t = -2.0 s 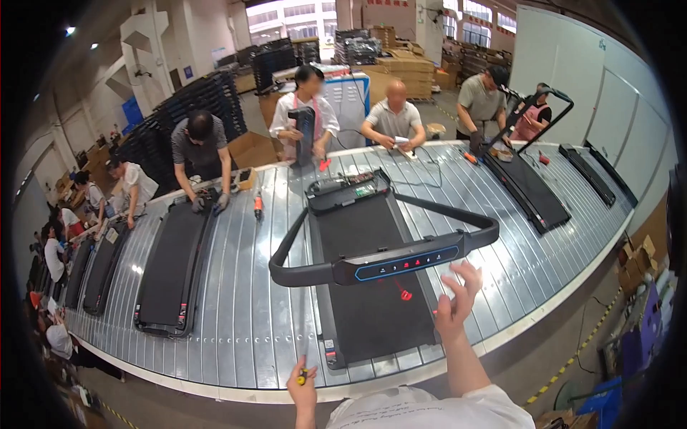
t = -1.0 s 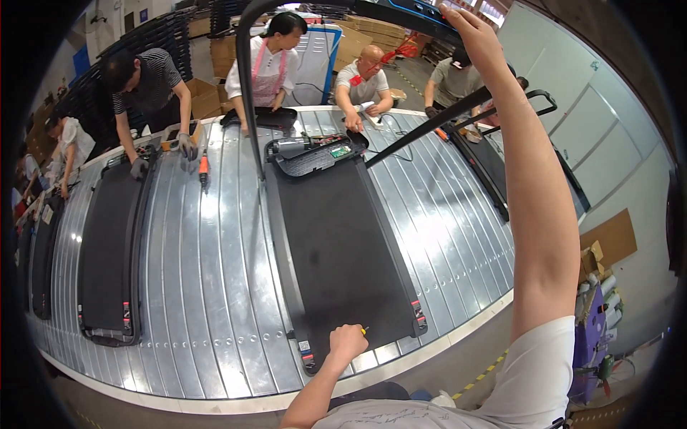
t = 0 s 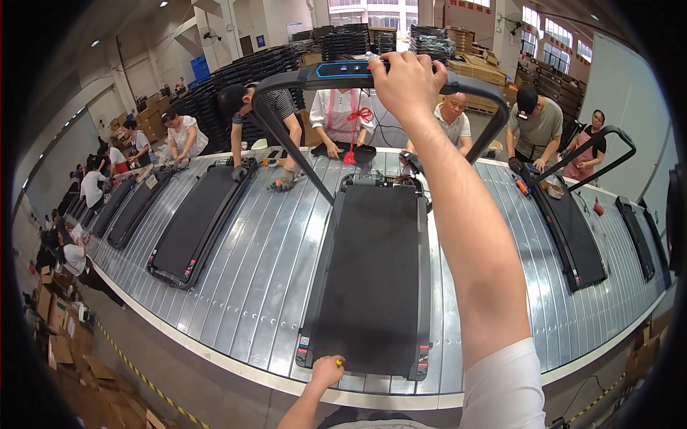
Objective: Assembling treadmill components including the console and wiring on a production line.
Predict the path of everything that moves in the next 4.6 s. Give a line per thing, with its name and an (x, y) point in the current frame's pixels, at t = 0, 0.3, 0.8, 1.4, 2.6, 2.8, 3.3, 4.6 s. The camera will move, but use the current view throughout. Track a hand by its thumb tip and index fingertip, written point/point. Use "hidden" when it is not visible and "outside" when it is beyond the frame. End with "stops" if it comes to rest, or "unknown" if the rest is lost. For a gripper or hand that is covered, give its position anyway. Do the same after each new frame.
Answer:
black treadmill handlebar with console: (352, 71) (357, 69) (379, 59) (382, 78) (393, 69) (387, 70) (404, 61) (401, 69)
yellow and black T-handle wrench: (339, 364) (332, 342) (339, 317) (352, 328) (339, 334) (337, 347) (338, 354) (340, 339)
left hand: (340, 365)/(342, 360) (334, 348)/(338, 343) (339, 324)/(344, 322) (357, 330)/(354, 337) (334, 324)/(343, 335) (330, 332)/(345, 344) (321, 337)/(341, 346) (330, 329)/(350, 341)
right hand: (377, 61)/(390, 60) (384, 58)/(400, 58) (410, 52)/(427, 50) (417, 65)/(422, 68) (436, 59)/(444, 57) (432, 62)/(436, 57) (458, 55)/(457, 37) (458, 57)/(461, 53)

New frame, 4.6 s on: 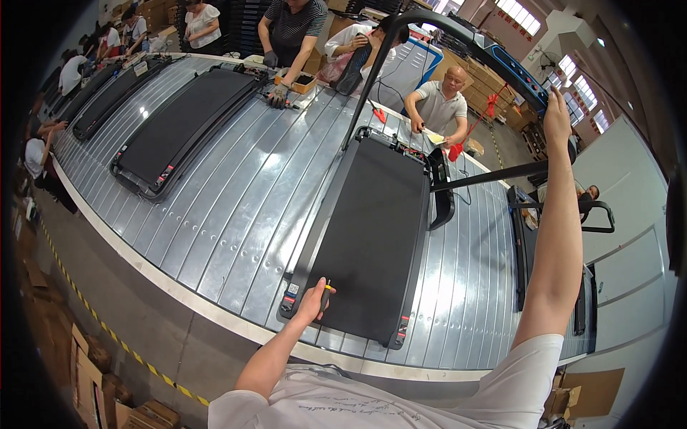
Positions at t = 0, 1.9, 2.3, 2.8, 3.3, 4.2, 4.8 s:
black treadmill handlebar with console: (517, 74) (548, 91) (528, 83) stops
yellow and black T-handle wrench: (326, 291) (263, 327) (241, 335) (243, 307) (298, 345) (273, 349) (273, 340)
left hand: (321, 279)/(333, 295) (271, 331)/(274, 323) (254, 337)/(254, 329) (251, 313)/(254, 305) (296, 358)/(306, 349) (280, 324)/(280, 329) (281, 325)/(281, 328)
right hand: (548, 90)/(546, 85) (571, 104)/(572, 91) (536, 86)/(550, 77) (544, 125)/(551, 122) (280, 358)/(285, 346) (266, 348)/(280, 339) (270, 347)/(277, 333)

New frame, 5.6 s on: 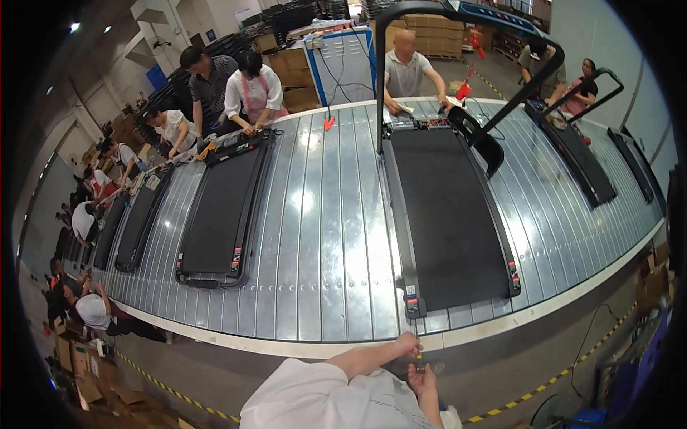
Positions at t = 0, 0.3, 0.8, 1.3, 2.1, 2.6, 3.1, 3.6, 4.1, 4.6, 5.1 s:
yellow and black T-handle wrench: (419, 363) (434, 355) (429, 365) (430, 362) (431, 358) (448, 367) (504, 369) (558, 328) (555, 319) (550, 339) (549, 339)
left hand: (420, 340)/(421, 343) (432, 337)/(433, 340) (420, 335)/(423, 337) (352, 324)/(339, 299) (336, 309)/(331, 292) (320, 346)/(317, 334) (362, 349)/(361, 351) (457, 362)/(451, 359) (452, 360)/(446, 357) (440, 373)/(434, 368) (420, 395)/(417, 390)
right hand: (428, 362)/(416, 362) (437, 364)/(437, 361) (423, 369)/(436, 360) (476, 378)/(480, 376) (431, 370)/(426, 363) (460, 365)/(453, 363) (508, 368)/(511, 357) (554, 333)/(559, 321) (556, 323)/(557, 312) (554, 335)/(548, 334) (548, 344)/(546, 336)

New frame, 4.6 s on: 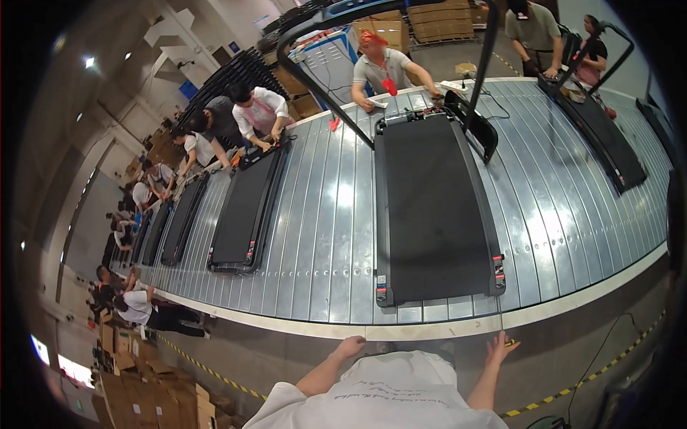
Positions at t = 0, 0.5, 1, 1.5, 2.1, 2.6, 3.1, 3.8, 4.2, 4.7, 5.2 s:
yellow and black T-handle wrench: (505, 342) (496, 341) (499, 336) (510, 346) (503, 333) (502, 334) (437, 354) (404, 352) (413, 353) (405, 349) (405, 348)
left hand: (364, 345)/(365, 341) (348, 362)/(351, 358) (365, 350)/(365, 345) (342, 363)/(344, 360) (345, 351)/(346, 346) (335, 357)/(336, 354) (402, 328)/(401, 336) (417, 321)/(418, 324) (419, 319)/(420, 324) (418, 329)/(419, 334) (416, 327)/(417, 331)
right hand: (509, 338)/(505, 336) (494, 346)/(492, 337) (501, 334)/(500, 332) (511, 345)/(515, 339) (512, 335)/(512, 335) (497, 343)/(497, 336) (440, 360)/(443, 357) (402, 360)/(404, 353) (417, 356)/(425, 352) (403, 358)/(406, 353) (416, 356)/(405, 350)

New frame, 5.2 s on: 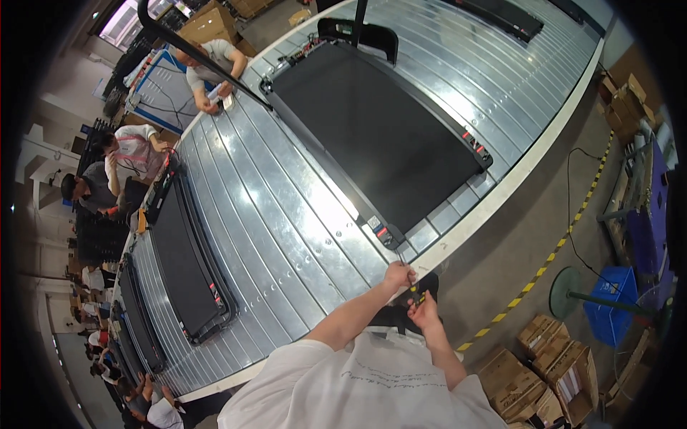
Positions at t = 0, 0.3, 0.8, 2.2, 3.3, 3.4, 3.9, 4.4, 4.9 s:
yellow and black T-handle wrench: (415, 293) (424, 285) (421, 282) (347, 336) (385, 378) (383, 378) (337, 369) (287, 353) (274, 299)
red safety key with cord: outside outside outside outside (294, 333) (290, 337) (290, 325) (313, 315) (336, 319)
left hand: (410, 268)/(413, 270) (409, 261)/(413, 264) (411, 260)/(414, 263) (331, 335)/(331, 335) (396, 372)/(400, 371) (394, 374)/(397, 373) (347, 408)/(345, 408) (288, 358)/(287, 355) (272, 310)/(271, 299)
right hand: (431, 291)/(418, 294) (427, 292)/(434, 284) (422, 296)/(428, 283) outside (297, 326)/(299, 329) (297, 322)/(299, 326) (293, 313)/(292, 315) (319, 308)/(317, 308) (341, 316)/(338, 316)

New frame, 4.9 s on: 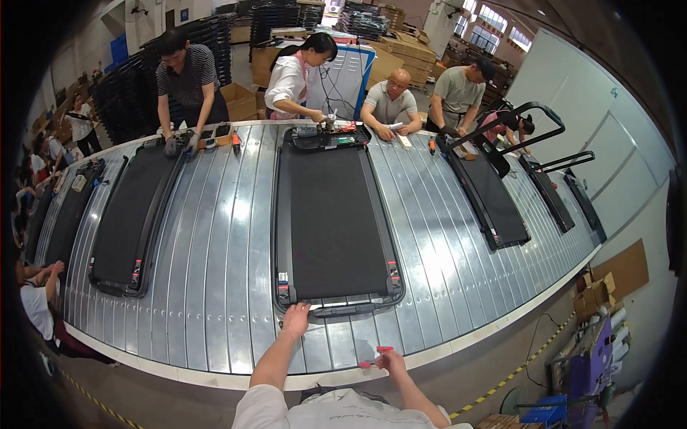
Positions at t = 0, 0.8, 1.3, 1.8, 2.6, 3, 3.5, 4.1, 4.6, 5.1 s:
yellow and black T-handle wrench: (312, 309) (324, 316) (323, 316) (326, 306) (306, 307) (290, 349) (291, 319) (299, 303) (302, 278) (404, 274)
red safety key with cord: (380, 354) (378, 385) (374, 387) (379, 395) (395, 391) (396, 384) (411, 386) (417, 389) (382, 318) (487, 299)
black treadmill handlebar with console: (341, 309) (341, 309) (341, 309) (341, 309) (341, 309) (341, 309) (341, 309) (332, 312) (367, 319) (603, 234)
left hand: (302, 318)/(308, 307) (314, 323)/(314, 320) (316, 323)/(318, 319) (320, 309)/(319, 306) (300, 318)/(302, 307) (286, 357)/(286, 352) (286, 325)/(285, 312) (290, 314)/(290, 310) (288, 290)/(291, 285) (393, 291)/(400, 272)
right hand: (385, 352)/(378, 353) (379, 385)/(375, 385) (375, 392)/(372, 392) (381, 391)/(376, 390) (401, 384)/(395, 382) (403, 376)/(395, 376) (415, 378)/(409, 379) (424, 374)/(418, 375) (395, 306)/(389, 300) (492, 280)/(495, 282)

